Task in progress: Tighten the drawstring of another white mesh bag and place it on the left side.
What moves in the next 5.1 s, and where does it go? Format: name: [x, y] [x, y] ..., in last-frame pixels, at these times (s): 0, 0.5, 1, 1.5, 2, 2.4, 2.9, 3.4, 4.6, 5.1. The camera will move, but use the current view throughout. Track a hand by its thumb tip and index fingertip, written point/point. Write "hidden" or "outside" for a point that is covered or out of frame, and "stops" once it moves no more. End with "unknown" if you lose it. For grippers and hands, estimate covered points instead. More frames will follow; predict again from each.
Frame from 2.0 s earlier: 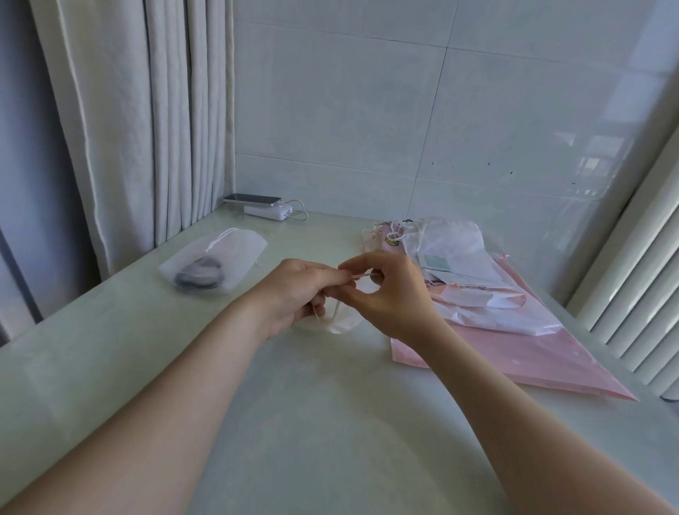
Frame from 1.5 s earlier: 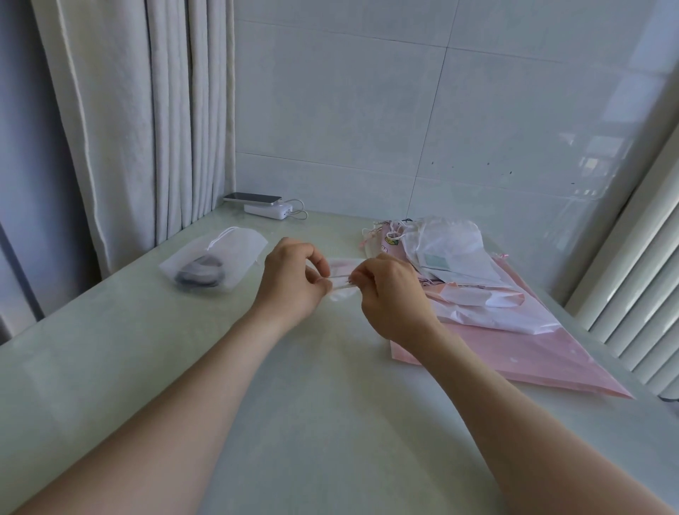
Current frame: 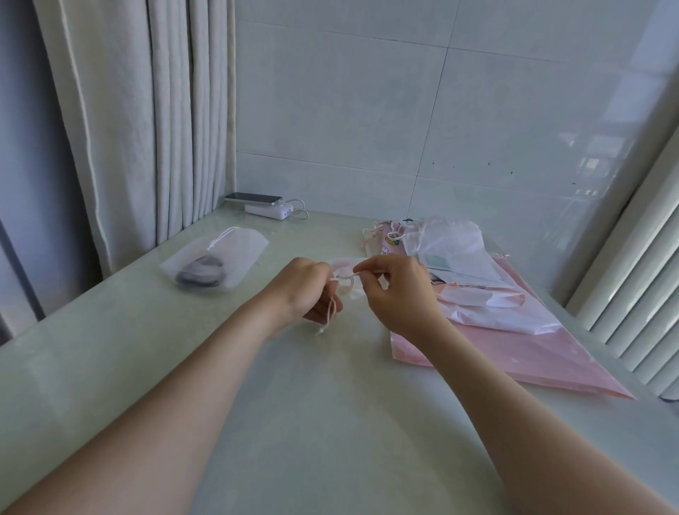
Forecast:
white mesh drawstring bag with pink items: [346, 278] [338, 273] [337, 265] [344, 261] [341, 264] [345, 276] [348, 287] [354, 295] [350, 299] [357, 297]
left hand: [324, 283]/[344, 301] [337, 289]/[348, 315] [312, 265]/[331, 273] [333, 254]/[335, 264] [319, 255]/[324, 265] [324, 256]/[319, 271] [337, 259]/[337, 269] [331, 267]/[340, 283] [348, 287]/[351, 297] [348, 300]/[352, 305]
right hand: [368, 272]/[354, 272] [368, 272]/[357, 273] [363, 266]/[357, 272] [365, 258]/[360, 264] [364, 264]/[362, 273] [372, 278]/[375, 283] [355, 294]/[353, 298] [362, 269]/[355, 275] [361, 276]/[365, 280] [364, 270]/[368, 296]

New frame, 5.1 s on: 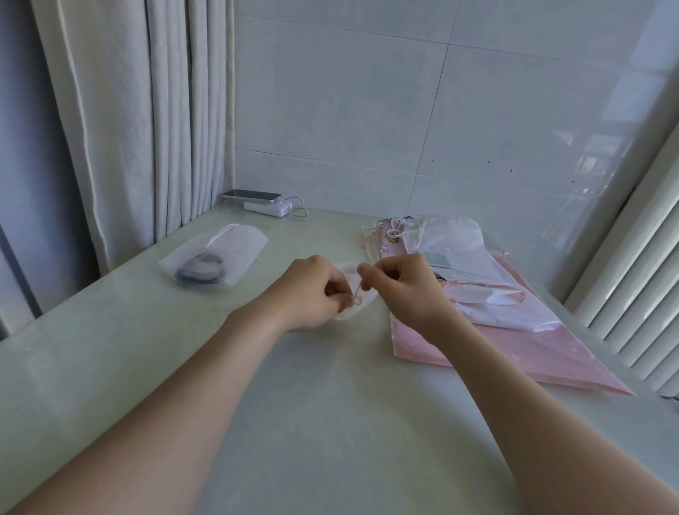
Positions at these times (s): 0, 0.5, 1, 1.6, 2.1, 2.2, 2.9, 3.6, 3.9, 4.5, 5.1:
white mesh drawstring bag with pink items: [358, 294] [361, 289] [354, 299] [350, 301] [349, 296] [344, 291] [350, 277] [355, 279] [348, 273] [349, 278] [336, 275]
left hand: [349, 297]/[353, 303] [350, 290]/[350, 306] [341, 282]/[346, 300] [350, 276]/[351, 290] [341, 297]/[347, 286] [341, 287]/[339, 264] [320, 253]/[316, 255] [356, 271]/[350, 271] [328, 251]/[313, 279] [345, 254]/[352, 264] [307, 241]/[322, 253]
right hand: [365, 268]/[369, 293] [376, 256]/[366, 239] [356, 283]/[352, 283] [345, 285]/[346, 274] [366, 286]/[353, 286] [359, 281]/[349, 283] [357, 272]/[354, 276] [359, 271]/[355, 277] [362, 265]/[361, 275] [357, 268]/[356, 277] [360, 276]/[357, 282]

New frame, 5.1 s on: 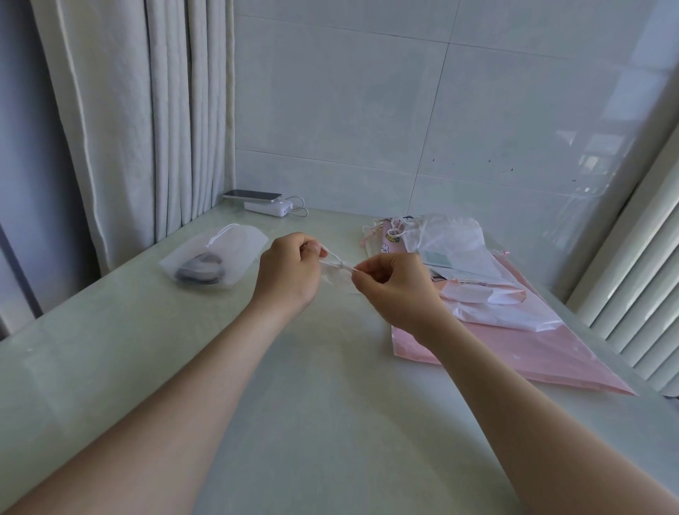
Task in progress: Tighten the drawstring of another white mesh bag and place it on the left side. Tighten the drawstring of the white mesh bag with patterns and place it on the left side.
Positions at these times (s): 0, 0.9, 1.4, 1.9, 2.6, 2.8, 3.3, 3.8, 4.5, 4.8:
white mesh drawstring bag with pink items: [336, 275] [350, 261] [359, 277] [354, 275] [361, 253] [346, 256] [278, 263] [228, 242] [203, 260] [203, 260]
left hand: [307, 240]/[322, 253] [302, 234]/[311, 230] [357, 264]/[355, 260] [344, 257]/[343, 263] [325, 246]/[325, 251] [313, 226]/[313, 236] [224, 240]/[212, 226] [206, 262]/[219, 242] [296, 269]/[305, 268] [356, 292]/[361, 290]
right hand: [360, 275]/[357, 282] [384, 261]/[382, 267] [367, 263]/[366, 268] [371, 260]/[369, 266] [413, 222]/[405, 215] [382, 235]/[375, 244] [310, 262]/[308, 268] [259, 253]/[236, 244] [345, 224]/[324, 221] [420, 272]/[412, 265]

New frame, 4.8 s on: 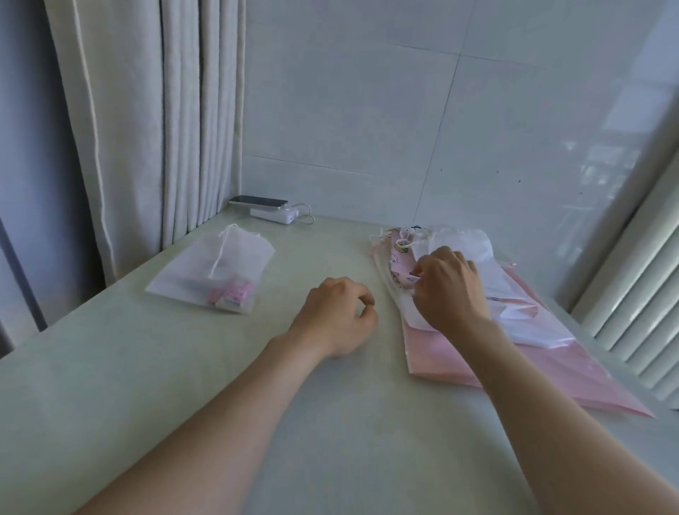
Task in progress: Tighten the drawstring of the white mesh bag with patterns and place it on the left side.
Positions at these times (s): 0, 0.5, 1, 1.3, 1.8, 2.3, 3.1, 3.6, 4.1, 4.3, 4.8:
white mesh drawstring bag with green label: [463, 246] [455, 250] [453, 252] [428, 246] [337, 264] [339, 276] [350, 269] [347, 274] [339, 272] [337, 273] [346, 271]
left hand: [369, 306]/[372, 304] [427, 351]/[412, 311] [416, 346]/[410, 317] [386, 321]/[389, 302] [301, 272]/[279, 206] [309, 267]/[313, 262] [309, 249]/[319, 251] [317, 251]/[320, 256] [265, 245]/[283, 248] [258, 244]/[270, 243] [292, 248]/[293, 251]
right hand: [432, 286]/[423, 278] [427, 273]/[433, 272] [444, 296]/[436, 292] [451, 298]/[434, 276] [430, 293]/[407, 280] [408, 284]/[391, 253] [388, 284]/[389, 268] [382, 276]/[396, 268] [377, 292]/[381, 291] [396, 284]/[403, 299] [426, 242]/[415, 266]

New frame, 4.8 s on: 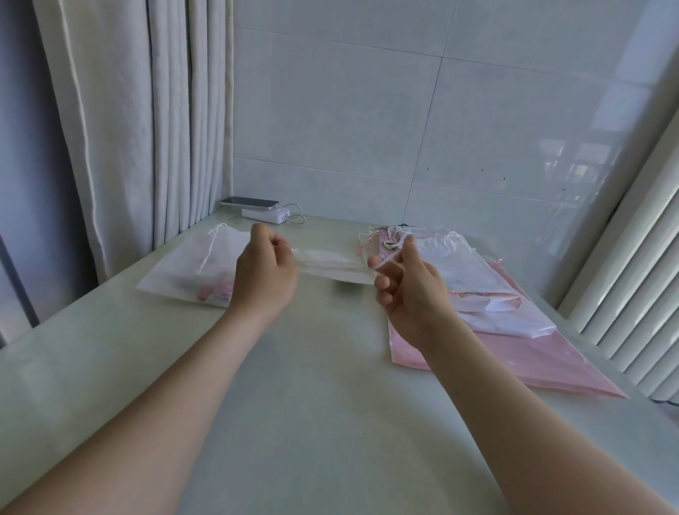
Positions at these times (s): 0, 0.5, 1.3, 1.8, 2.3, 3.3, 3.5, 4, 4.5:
white mesh drawstring bag with green label: [333, 267] [340, 288] [333, 289] [332, 288] [334, 292] [334, 321] [337, 319] [343, 325] [338, 322]
left hand: [278, 243]/[279, 247] [293, 262]/[290, 282] [284, 246]/[279, 273] [290, 245]/[293, 241] [310, 248]/[318, 239] [331, 286]/[321, 246] [336, 280]/[324, 240] [352, 291]/[337, 238] [339, 288]/[345, 297]
right hand: [407, 236]/[396, 259] [372, 264]/[387, 270] [366, 277]/[394, 305] [378, 285]/[373, 288] [320, 297]/[334, 272] [340, 292]/[330, 295] [341, 282]/[337, 292] [348, 274]/[339, 280] [359, 257]/[361, 290]

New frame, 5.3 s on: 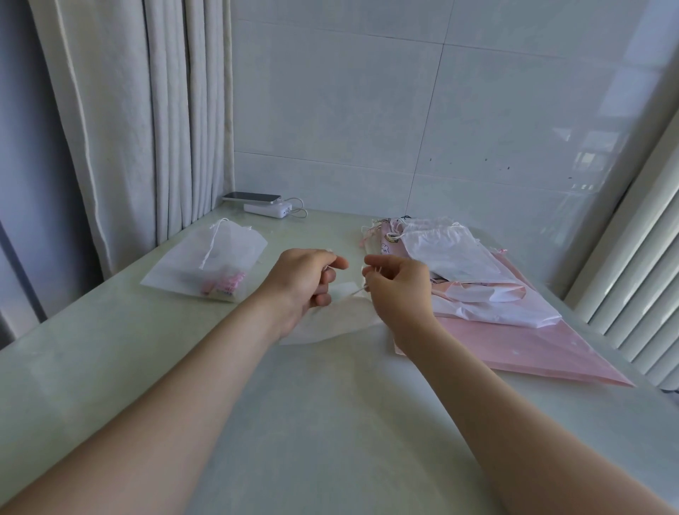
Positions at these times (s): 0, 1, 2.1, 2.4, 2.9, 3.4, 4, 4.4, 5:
white mesh drawstring bag with green label: [335, 316] [318, 330] [338, 298] [348, 300] [354, 305] [341, 291] [338, 293] [343, 293] [350, 306]
left hand: [329, 260]/[345, 269] [343, 276]/[350, 296] [320, 270]/[339, 266] [341, 269]/[335, 278] [339, 262]/[346, 288] [316, 279]/[325, 285] [321, 288]/[326, 300] [333, 274]/[331, 289] [334, 260]/[331, 276]
right hand: [373, 272]/[365, 261] [344, 287]/[342, 266] [351, 271]/[341, 277] [359, 266]/[353, 276] [360, 268]/[349, 282] [347, 270]/[333, 276] [360, 278]/[348, 280] [352, 265]/[362, 281] [362, 288]/[375, 291]

